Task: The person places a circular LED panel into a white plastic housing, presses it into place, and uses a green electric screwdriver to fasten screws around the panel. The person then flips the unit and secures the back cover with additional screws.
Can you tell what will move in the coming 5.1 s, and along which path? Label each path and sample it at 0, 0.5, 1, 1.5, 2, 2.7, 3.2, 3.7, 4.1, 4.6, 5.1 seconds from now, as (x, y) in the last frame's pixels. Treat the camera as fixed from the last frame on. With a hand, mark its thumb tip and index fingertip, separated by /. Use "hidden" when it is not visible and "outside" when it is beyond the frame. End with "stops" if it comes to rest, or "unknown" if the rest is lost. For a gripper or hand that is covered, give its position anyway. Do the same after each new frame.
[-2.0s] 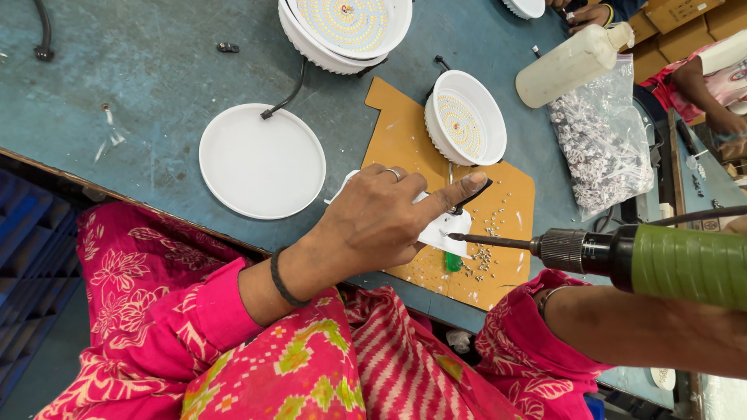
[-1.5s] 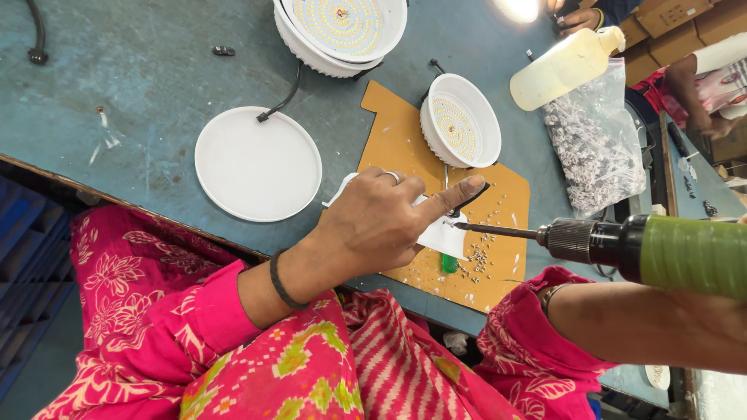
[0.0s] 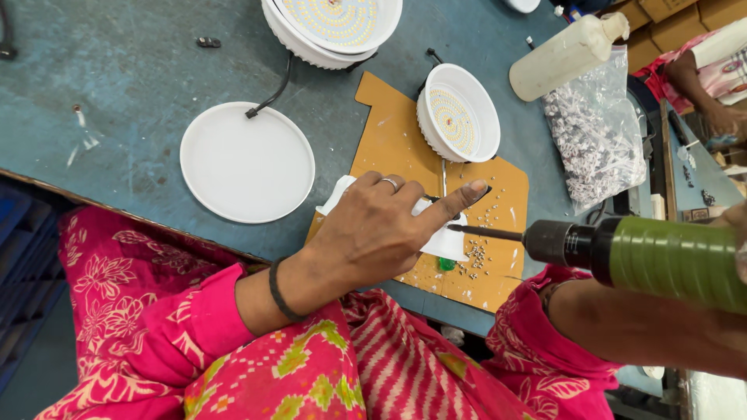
white lamp housing with black cable: (397, 220) (394, 220) (395, 221) (397, 217) (397, 209) (420, 145) (397, 149) (396, 152) (393, 218) (383, 222) (390, 217)
left hand: (418, 232)/(480, 178) (422, 224)/(480, 181) (426, 221)/(486, 185) (425, 216)/(483, 181) (424, 211)/(486, 172) (409, 136)/(371, 87) (444, 154)/(437, 136) (464, 172)/(453, 161) (423, 229)/(461, 178) (370, 242)/(436, 188) (381, 238)/(443, 176)

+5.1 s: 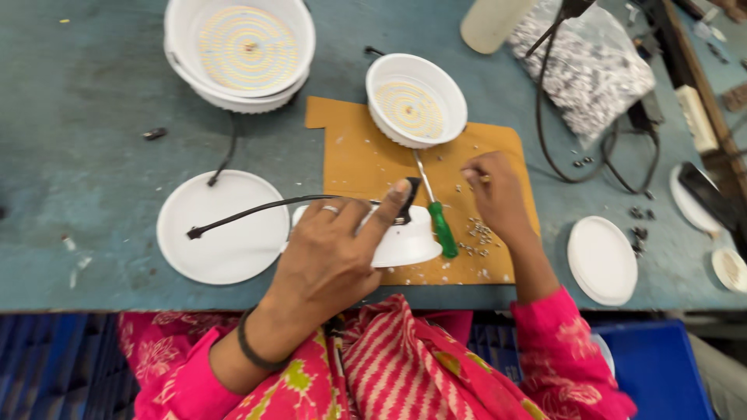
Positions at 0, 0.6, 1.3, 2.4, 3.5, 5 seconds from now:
green electric screwdriver: (574, 7) (574, 7) (574, 7) (639, 159) (591, 204) (590, 196)
white lamp housing with black cable: (368, 234) (363, 227) stops
left hand: (371, 255)/(402, 178) (383, 243)/(410, 168) (382, 235)/(411, 160) (388, 223)/(398, 153) (387, 225)/(403, 157) (396, 223)/(409, 156)
right hand: (464, 170)/(463, 166) (422, 213)/(415, 215) (425, 219)/(425, 209) outside (682, 181)/(693, 167) (654, 136)/(693, 165)

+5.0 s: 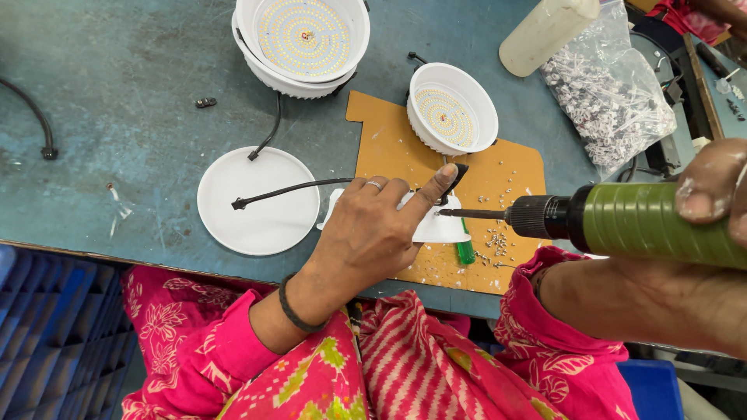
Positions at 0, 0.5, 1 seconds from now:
left hand: (424, 222)/(450, 160) (422, 222)/(451, 159) (408, 224)/(450, 157)

